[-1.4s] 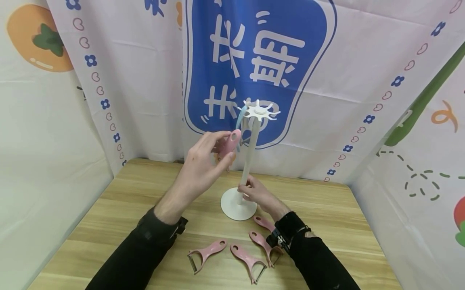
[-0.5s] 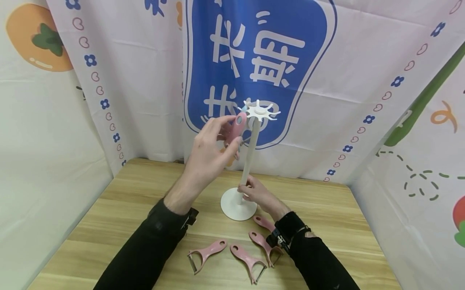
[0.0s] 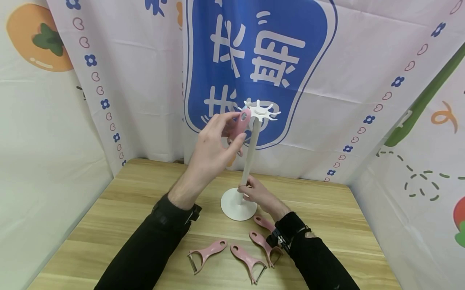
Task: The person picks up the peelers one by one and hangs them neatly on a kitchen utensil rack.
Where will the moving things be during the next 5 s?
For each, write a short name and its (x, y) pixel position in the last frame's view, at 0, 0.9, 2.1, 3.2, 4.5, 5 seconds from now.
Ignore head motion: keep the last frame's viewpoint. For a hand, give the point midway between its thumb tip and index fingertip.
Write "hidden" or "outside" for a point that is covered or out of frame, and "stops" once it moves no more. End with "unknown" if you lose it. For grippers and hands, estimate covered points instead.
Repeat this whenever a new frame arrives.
left hand: (235, 126) (236, 129) (227, 146) (225, 187) (213, 240) (211, 248)

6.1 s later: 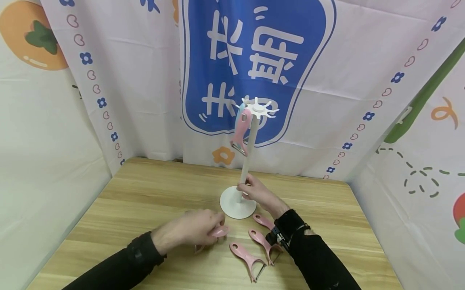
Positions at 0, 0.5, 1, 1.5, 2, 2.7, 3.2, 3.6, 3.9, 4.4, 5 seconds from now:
pink peeler: (214, 234) (219, 218) (222, 205) (225, 193) (227, 179) (232, 164) (238, 153) (241, 144) (246, 138) (249, 133) (251, 133)
left hand: (212, 232) (218, 214) (217, 202) (221, 193) (222, 180) (227, 164) (232, 153) (235, 146) (240, 140) (244, 135) (246, 133)

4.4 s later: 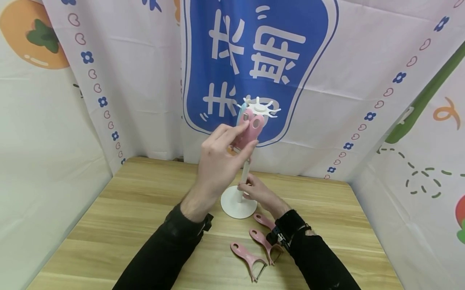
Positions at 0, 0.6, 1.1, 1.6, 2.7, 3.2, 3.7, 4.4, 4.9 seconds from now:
pink peeler: (251, 133) (253, 132) (254, 133) (258, 134) (235, 133) stops
white utensil rack: (248, 163) (248, 163) (248, 163) (248, 163) (248, 163) (248, 160) (244, 160) (239, 160) (239, 160)
left hand: (246, 135) (248, 133) (248, 134) (245, 139) (226, 172) (222, 176) (218, 178) (218, 178) (227, 179)

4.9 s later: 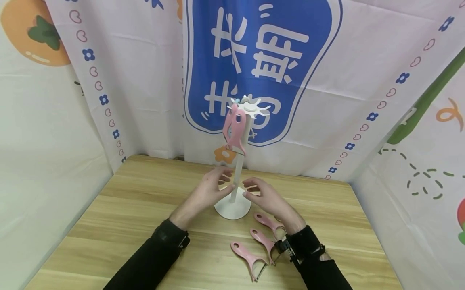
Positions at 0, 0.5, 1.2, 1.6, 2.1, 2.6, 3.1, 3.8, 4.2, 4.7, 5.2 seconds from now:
pink peeler: (272, 225) (272, 225) (272, 225) (272, 225) (267, 220) (265, 217) (267, 202) (271, 186) (274, 181) (279, 169) (277, 160)
right hand: (237, 187) (251, 194) (261, 208) (260, 214) (262, 219) (261, 219) (262, 205) (266, 189) (268, 182) (272, 171) (272, 159)

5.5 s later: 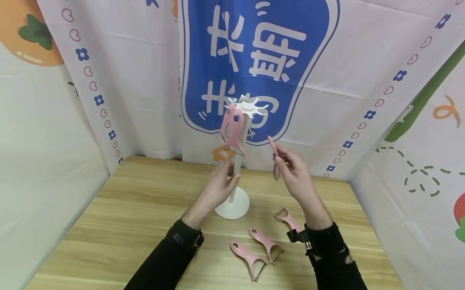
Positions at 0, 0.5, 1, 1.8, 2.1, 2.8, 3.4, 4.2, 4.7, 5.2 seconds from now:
pink peeler: (276, 155) (273, 145) (273, 133) (266, 117) (262, 114) (257, 118) stops
right hand: (269, 153) (267, 142) (267, 129) (260, 114) (255, 114) (251, 116) (251, 117) (265, 141) (267, 158) (264, 174)

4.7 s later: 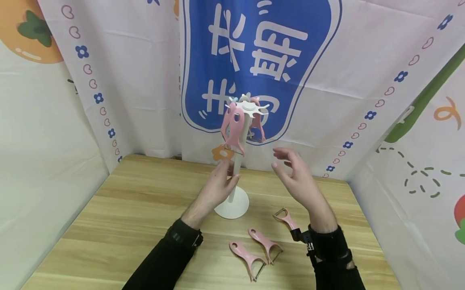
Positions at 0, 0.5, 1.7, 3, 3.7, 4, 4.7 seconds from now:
pink peeler: (266, 242) (266, 242) (266, 242) (261, 237) (266, 226) (267, 219) (268, 200)
right hand: (267, 157) (264, 173) (251, 214) (251, 236) (255, 224) (257, 216) (257, 198)

